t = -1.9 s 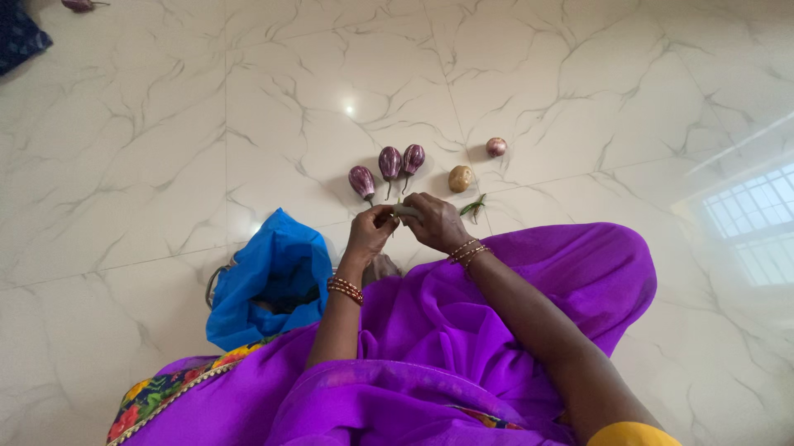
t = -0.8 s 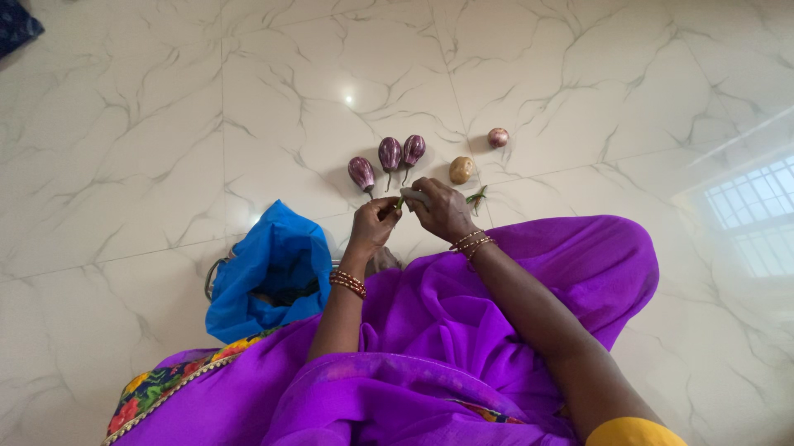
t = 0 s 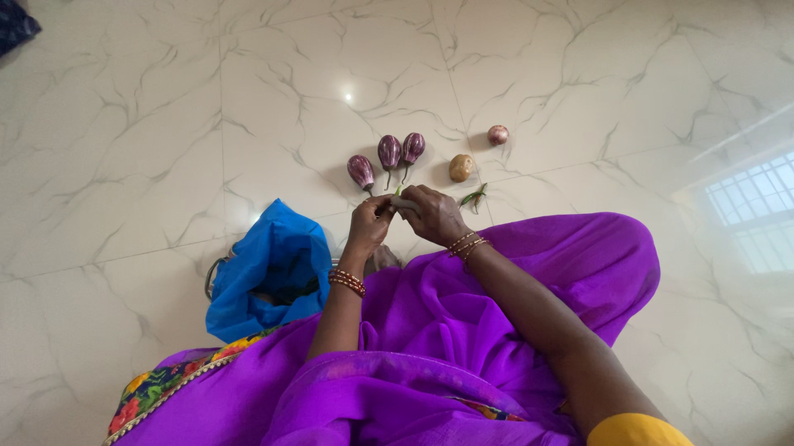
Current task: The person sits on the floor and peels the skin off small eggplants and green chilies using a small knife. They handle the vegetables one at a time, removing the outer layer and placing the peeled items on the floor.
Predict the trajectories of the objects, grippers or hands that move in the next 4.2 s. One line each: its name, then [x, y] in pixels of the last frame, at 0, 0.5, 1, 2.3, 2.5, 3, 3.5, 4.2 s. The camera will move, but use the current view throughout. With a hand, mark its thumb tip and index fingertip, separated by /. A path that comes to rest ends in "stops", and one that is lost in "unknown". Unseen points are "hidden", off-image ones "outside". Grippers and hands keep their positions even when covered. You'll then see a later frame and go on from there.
right hand: [400, 210]/[404, 199] [405, 201]/[411, 192] [407, 200]/[412, 191] [411, 197]/[417, 187] [400, 209]/[404, 200] [411, 199]/[412, 192] [403, 206]/[408, 195] [403, 209]/[408, 197]

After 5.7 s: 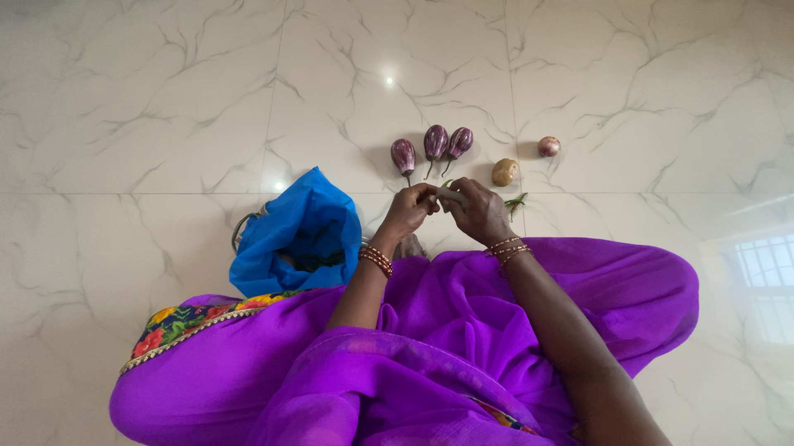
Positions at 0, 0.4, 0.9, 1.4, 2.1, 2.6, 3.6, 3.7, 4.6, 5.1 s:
small grey scrubbing pad: [449, 195] [455, 190] [450, 194] [447, 198] [452, 194] [456, 193] [447, 205] [451, 203] [499, 199] [488, 202]
green chili: [445, 185] [443, 190] [443, 186] [441, 188] [438, 192] [438, 192] [435, 205] [437, 204] hidden hidden
left hand: [435, 197]/[441, 197] [437, 196]/[443, 197] [438, 198]/[437, 192] [438, 199]/[434, 192] [435, 192]/[435, 189] [437, 201]/[435, 188] [435, 210]/[435, 202] [431, 208]/[433, 201] [317, 201]/[319, 215] [313, 220]/[289, 205]
right hand: [446, 201]/[454, 190] [451, 196]/[459, 185] [447, 199]/[455, 190] [441, 203]/[450, 194] [446, 199]/[455, 188] [451, 196]/[460, 186] [444, 210]/[443, 199] [448, 209]/[448, 197] [498, 198]/[503, 193] [484, 207]/[489, 197]

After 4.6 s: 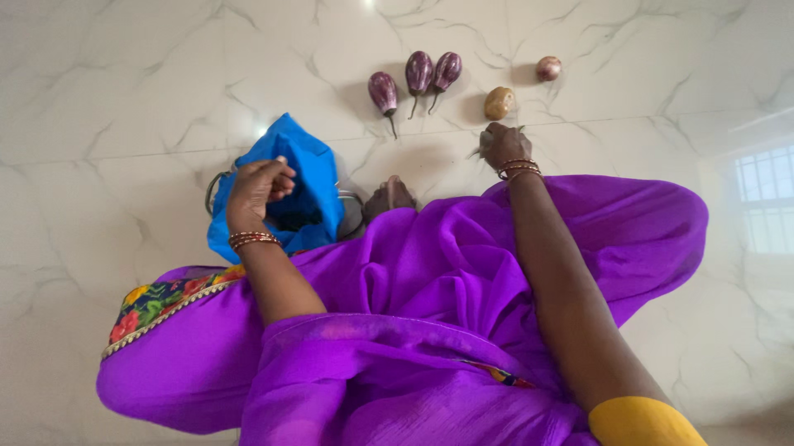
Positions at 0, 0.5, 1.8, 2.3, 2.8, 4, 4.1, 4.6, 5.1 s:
small grey scrubbing pad: [484, 144] [471, 148] [467, 151] [465, 152] [465, 154] [457, 134] [456, 123] [433, 138] [411, 149]
green chili: hidden hidden hidden hidden hidden [331, 105] [365, 105] [420, 121] [401, 141]
blue cloth bag: [280, 195] [269, 195] [249, 196] [268, 195] [266, 196] [285, 193] stops
left hand: [282, 161]/[287, 177] [285, 180]/[257, 165] [225, 152]/[226, 149] [310, 189]/[304, 187] [306, 182]/[302, 185] [340, 121]/[340, 101] [371, 120]/[373, 108] [417, 142]/[422, 134] [405, 155]/[410, 152]
right hand: [482, 143]/[487, 137] [467, 154]/[472, 142] [463, 158]/[468, 144] [461, 156]/[466, 146] [462, 159]/[467, 152] [455, 140]/[462, 124] [456, 130]/[463, 112] [431, 149]/[433, 128] [415, 158]/[407, 143]

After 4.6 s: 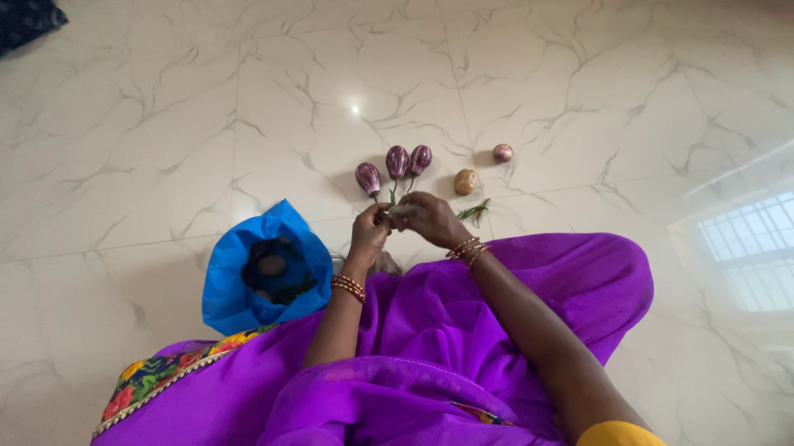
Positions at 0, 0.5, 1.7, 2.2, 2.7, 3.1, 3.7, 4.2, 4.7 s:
small grey scrubbing pad: [403, 212] [385, 222] [399, 215] [389, 223] [387, 226] [396, 218] [397, 216] [389, 223] [383, 224]
green chili: [392, 198] [377, 216] [388, 229] [383, 230] [380, 219] [385, 229] [386, 228] [383, 217] [377, 216]
left hand: [391, 216]/[395, 209] [381, 228]/[385, 224] [389, 234]/[392, 225] [391, 235]/[391, 224] [385, 232]/[380, 216] [389, 237]/[387, 221] [389, 237]/[387, 222] [384, 235]/[383, 221] [381, 231]/[380, 218]
right hand: [402, 221]/[403, 204] [388, 230]/[381, 217] [399, 221]/[394, 206] [394, 228]/[386, 216] [392, 231]/[383, 221] [397, 222]/[389, 212] [397, 221]/[390, 212] [392, 228]/[382, 219] [390, 231]/[380, 221]

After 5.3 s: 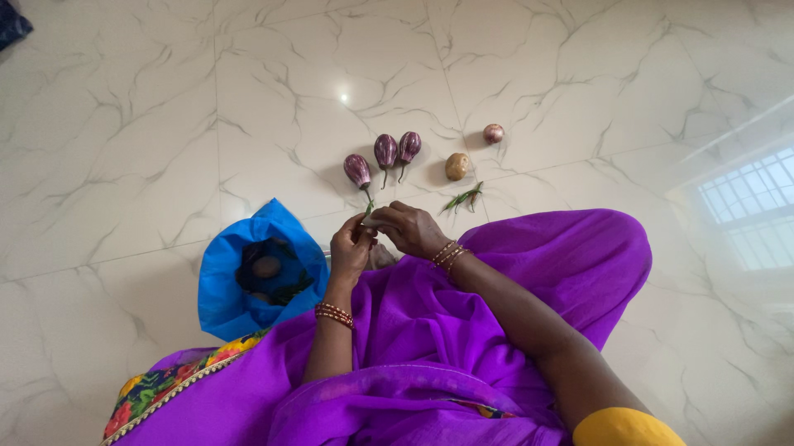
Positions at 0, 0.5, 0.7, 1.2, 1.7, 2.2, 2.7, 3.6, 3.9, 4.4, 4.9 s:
green chili: [368, 211] [376, 224] [369, 209] [375, 224] [373, 225] [370, 210] [372, 226] [375, 226] [370, 212] stops
right hand: [380, 227]/[372, 217] [386, 219]/[377, 209] [380, 227]/[371, 217] [386, 218]/[381, 205] [383, 220]/[375, 211] [380, 227]/[371, 216] [384, 223]/[377, 211] [381, 221]/[378, 206] [377, 229]/[370, 217] stops

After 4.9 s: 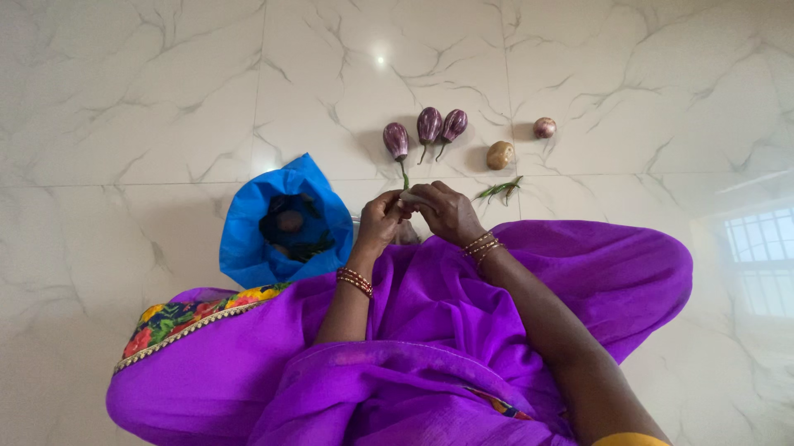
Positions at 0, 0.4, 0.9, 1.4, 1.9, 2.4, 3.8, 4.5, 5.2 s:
small grey scrubbing pad: [413, 198] [411, 196] [407, 200] [388, 190] [403, 187] [410, 188] [403, 192] [403, 191] [412, 185]
green chili: [406, 186] [400, 185] [394, 187] [381, 177] [393, 195] [397, 194] [397, 178] [393, 179] [399, 194]
left hand: [405, 200]/[409, 194] [400, 204]/[398, 196] [406, 206]/[408, 198] [391, 197]/[394, 194] [394, 198]/[393, 189] [399, 200]/[399, 191] [390, 196]/[396, 190] [395, 201]/[392, 195] [402, 205]/[397, 200]
right hand: [416, 204]/[414, 189] [414, 201]/[413, 186] [404, 206]/[404, 188] [389, 202]/[379, 184] [402, 192]/[399, 174] [406, 191]/[403, 175] [398, 195]/[397, 179] [398, 196]/[398, 180] [406, 188]/[406, 171]

